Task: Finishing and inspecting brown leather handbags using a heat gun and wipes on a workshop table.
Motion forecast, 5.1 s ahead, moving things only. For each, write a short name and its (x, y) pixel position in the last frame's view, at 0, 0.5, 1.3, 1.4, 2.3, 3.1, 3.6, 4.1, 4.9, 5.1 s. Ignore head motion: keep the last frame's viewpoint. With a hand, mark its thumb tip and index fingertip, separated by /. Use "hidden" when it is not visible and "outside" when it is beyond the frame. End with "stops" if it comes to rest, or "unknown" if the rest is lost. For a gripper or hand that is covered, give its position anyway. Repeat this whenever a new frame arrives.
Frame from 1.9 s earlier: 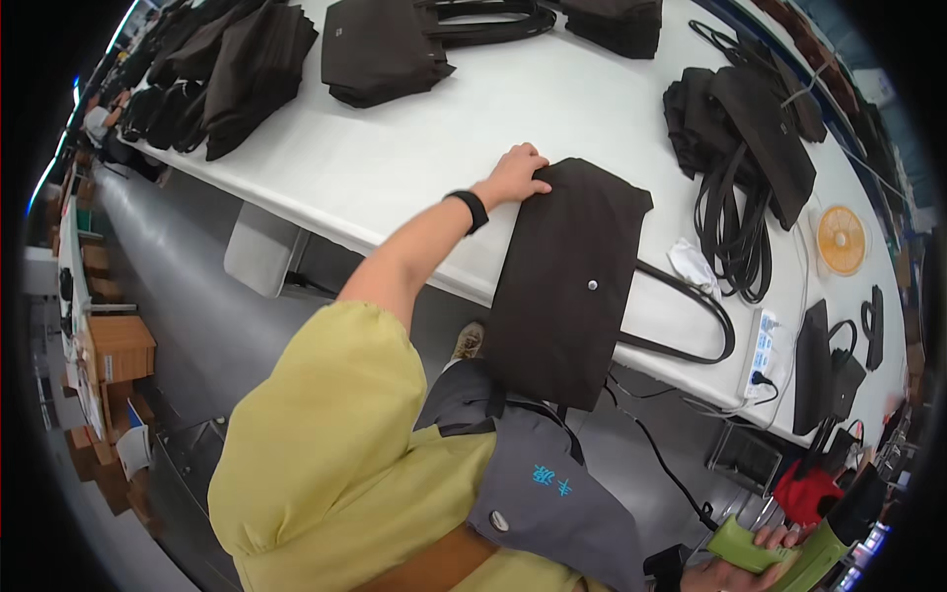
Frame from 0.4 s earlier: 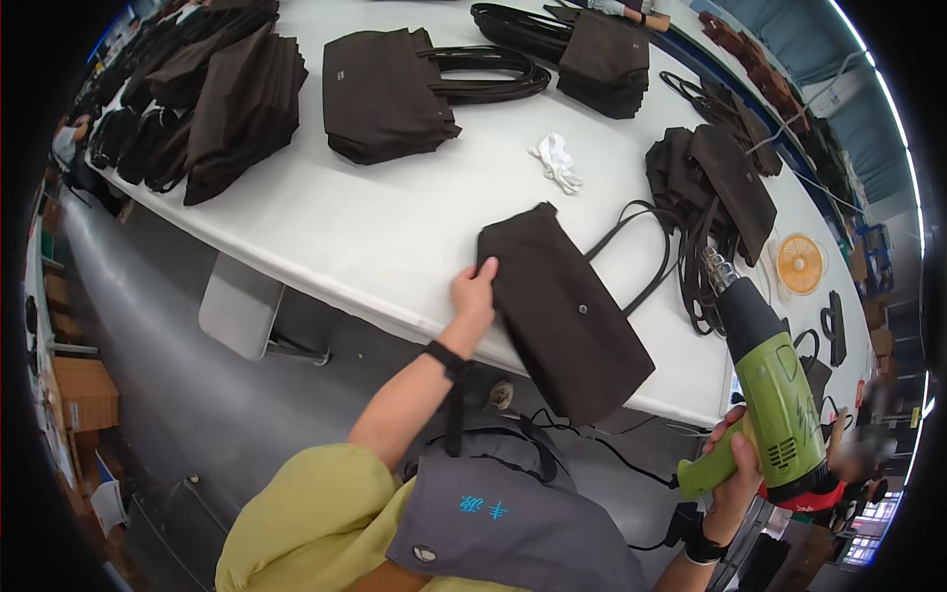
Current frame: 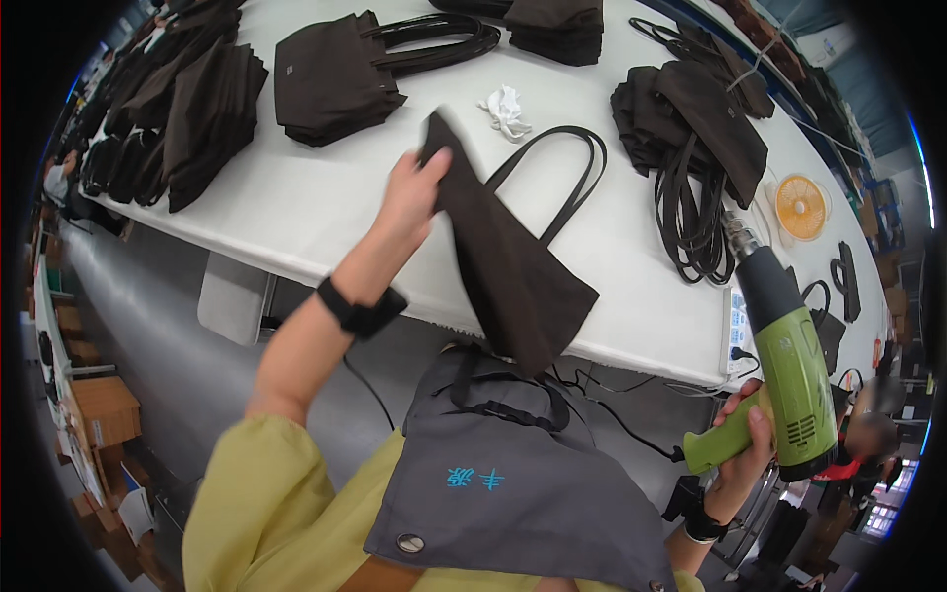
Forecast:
dark brown tote bag: (507, 266) (534, 225) (490, 264) (493, 264) (498, 256) (491, 251) stops
green and black heat gun: (786, 355) (793, 384) (466, 217) (459, 196) (452, 209) (485, 243) (507, 249) (503, 181) (537, 212) (552, 220)
left hand: (450, 150)/(453, 149) (427, 186)/(430, 185) (424, 296)/(426, 294) (427, 298)/(429, 294) (428, 292)/(422, 296) (403, 269)/(407, 277) (291, 359)/(291, 355) (330, 294)/(331, 291) (331, 276)/(328, 271) (330, 275)/(327, 271)
right hand: (754, 409)/(758, 374) (759, 430)/(765, 400) (473, 286)/(477, 272) (462, 261)/(468, 247) (473, 273)/(474, 258) (521, 306)/(520, 293) (527, 324)/(524, 305) (518, 233)/(522, 225) (547, 268)/(551, 261) (559, 281)/(566, 275)

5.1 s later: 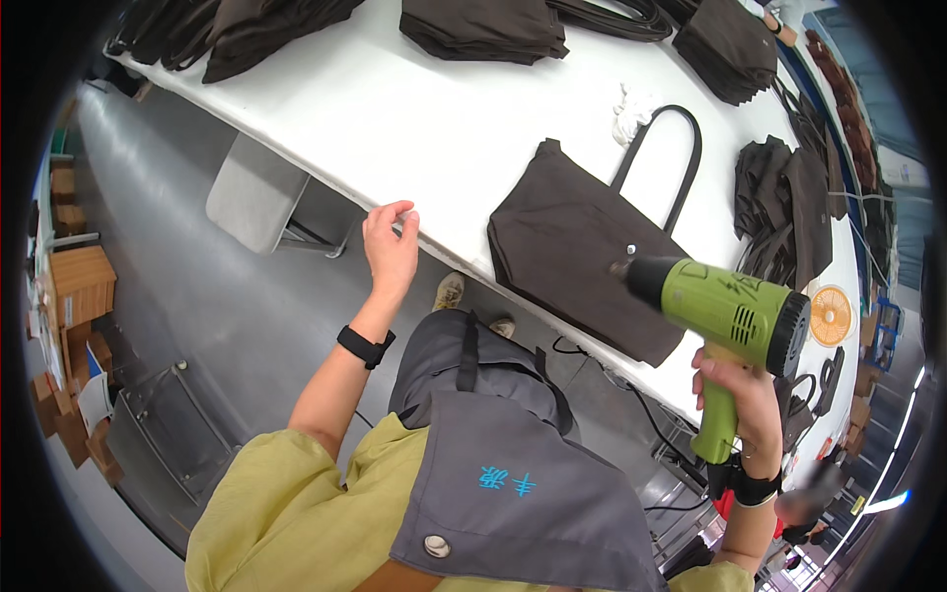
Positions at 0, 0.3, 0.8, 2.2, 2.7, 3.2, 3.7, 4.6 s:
green and black heat gun: (716, 303) (720, 328) (729, 344) (756, 324) (768, 310) (777, 318) (766, 361) (736, 428)
left hand: (413, 216)/(410, 208) (441, 225)/(438, 214) (500, 266)/(500, 253) (562, 302)/(563, 288) (555, 301)/(554, 288) (550, 296)/(549, 284) (601, 334)/(617, 317) (533, 291)/(579, 266)
right hand: (706, 364)/(702, 351) (705, 387)/(703, 376) (712, 406)/(708, 397) (741, 373)/(737, 359) (759, 355)/(755, 339) (764, 358)/(761, 346) (756, 406)/(752, 391) (710, 455)/(710, 443)

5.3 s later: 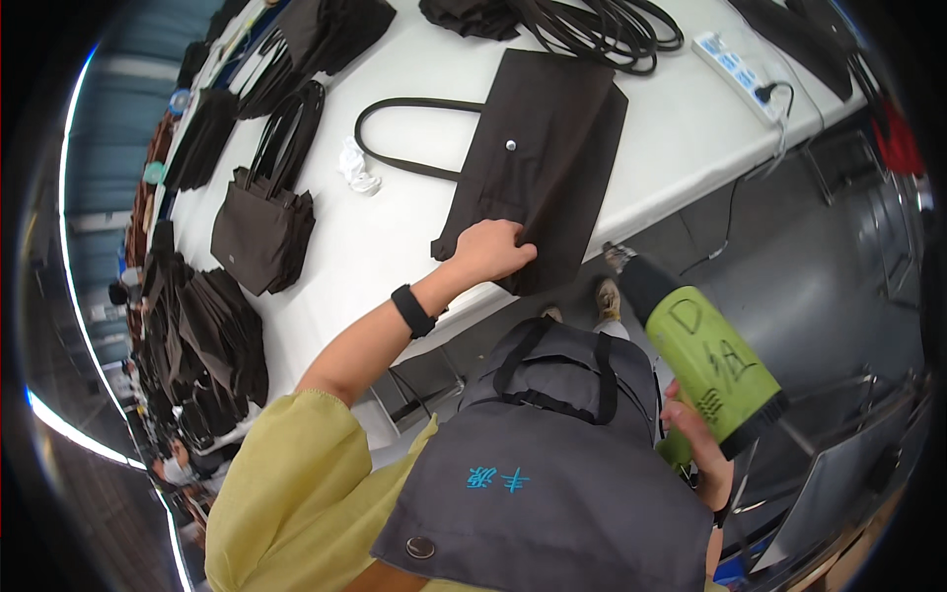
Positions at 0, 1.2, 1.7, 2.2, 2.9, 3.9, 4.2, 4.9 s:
dark brown tote bag: (539, 170) (541, 172) (530, 173) (535, 171) (529, 188) (522, 192) (521, 200) (392, 39)
green and black heat gun: (695, 352) (698, 290) (732, 194) (746, 158) (739, 120) (876, 115) hidden hidden
left hand: (530, 250)/(513, 247) (529, 194)/(527, 191) (502, 201)/(502, 203) (507, 207)/(507, 206) (527, 136)/(531, 152) (575, 267)/(574, 227) (563, 265)/(550, 231) (262, 54)/(268, 43)
right hand: (674, 407)/(677, 385) (673, 345)/(672, 325) (713, 246)/(705, 234) (728, 201)/(717, 193) (741, 163)/(726, 163) (888, 184)/(856, 131) unknown

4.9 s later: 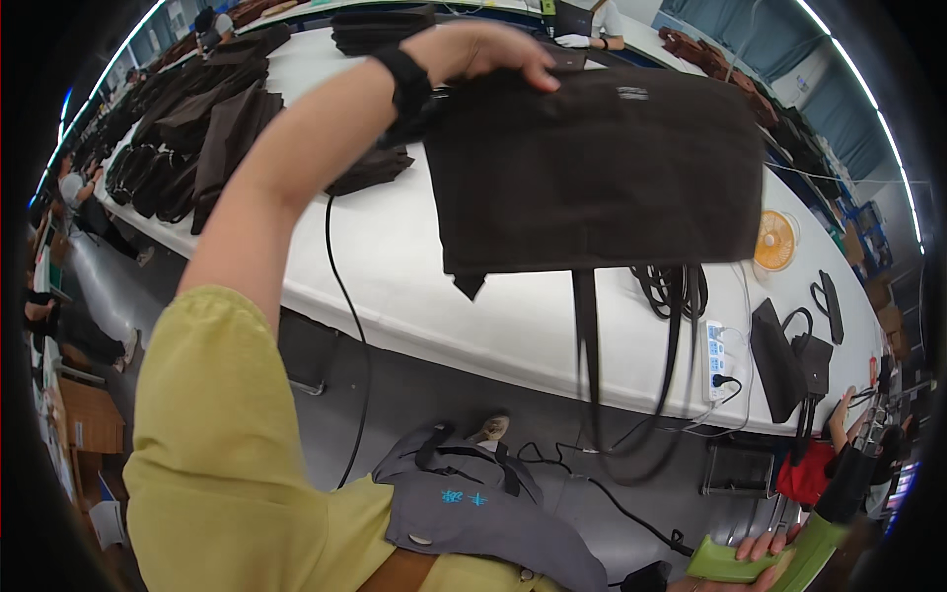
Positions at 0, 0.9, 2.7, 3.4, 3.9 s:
dark brown tote bag: (595, 170) (506, 323) (454, 296) stops
green and black heat gun: (817, 539) (632, 305) (412, 200) (488, 224) (480, 225)
left hand: (557, 92)/(553, 81) (476, 371)/(477, 374) (393, 345)/(391, 304) unknown
right hand: (777, 573)/(801, 524) (622, 350)/(615, 346) (399, 238)/(408, 241) (473, 264)/(487, 268) (468, 264)/(478, 268)

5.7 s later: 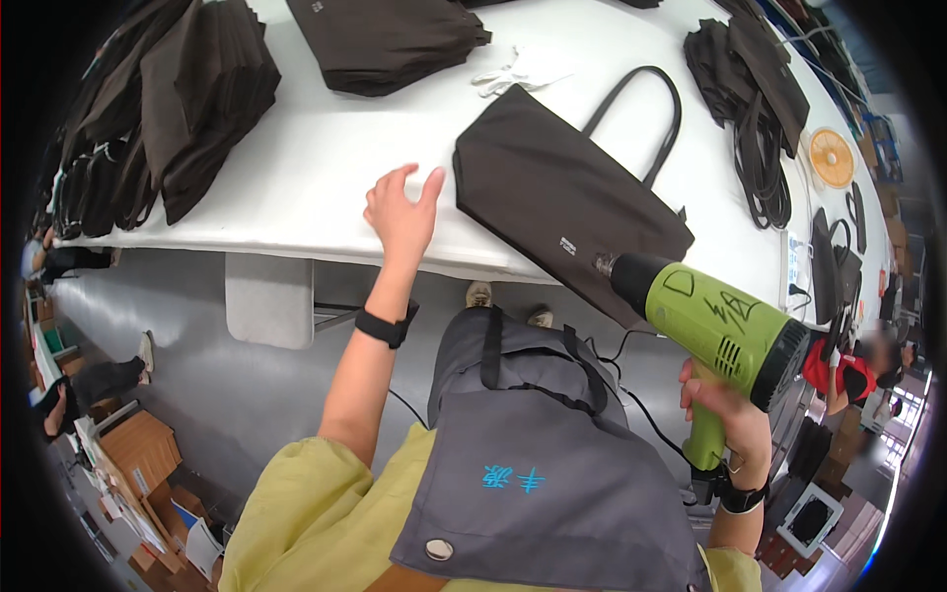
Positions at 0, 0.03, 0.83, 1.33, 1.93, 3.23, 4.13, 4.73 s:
green and black heat gun: (707, 321) (711, 328) (739, 360) (714, 360) (760, 341) (761, 304) (789, 301) (835, 319)
left hand: (441, 178)/(411, 165) (450, 171)/(415, 155) (471, 179)/(430, 152) (460, 180)/(430, 159) (599, 303)/(617, 273) (625, 173)/(622, 153) (452, 223)/(425, 210) (477, 196)/(419, 216)
right hand: (690, 391)/(690, 371) (692, 396)/(692, 376) (726, 416)/(719, 402) (703, 413)/(700, 395) (752, 381)/(748, 374) (745, 342)/(741, 336) (776, 344)/(763, 326) (816, 354)/(814, 312)

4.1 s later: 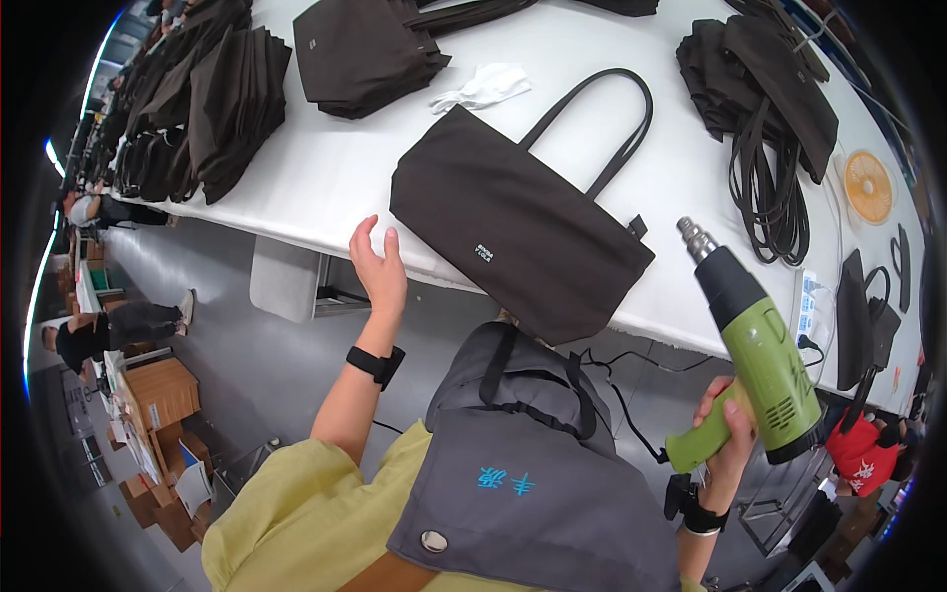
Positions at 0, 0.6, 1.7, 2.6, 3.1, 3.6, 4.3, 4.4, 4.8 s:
dark brown tote bag: (518, 222) (518, 222) (518, 222) (524, 211) (480, 214) (386, 208) (381, 215) (382, 213) (394, 202)
green and black heat gun: (758, 349) (826, 382) (816, 455) (810, 532) (783, 423) (679, 300) (665, 253) (666, 261) (678, 207)
left hand: (391, 231)/(374, 218) (420, 208)/(388, 224) (534, 257)/(518, 218) (533, 267)/(545, 289) (448, 262)/(452, 260) (321, 206)/(317, 223) (315, 203)/(310, 218) (315, 203)/(311, 219) (327, 192)/(323, 203)
right hand: (727, 403)/(720, 377) (790, 426)/(800, 369) (768, 477)/(798, 430) (761, 538)/(805, 489) (732, 437)/(754, 420) (695, 329)/(710, 298) (665, 312)/(692, 291) (659, 320)/(678, 301) (661, 275)/(687, 255)

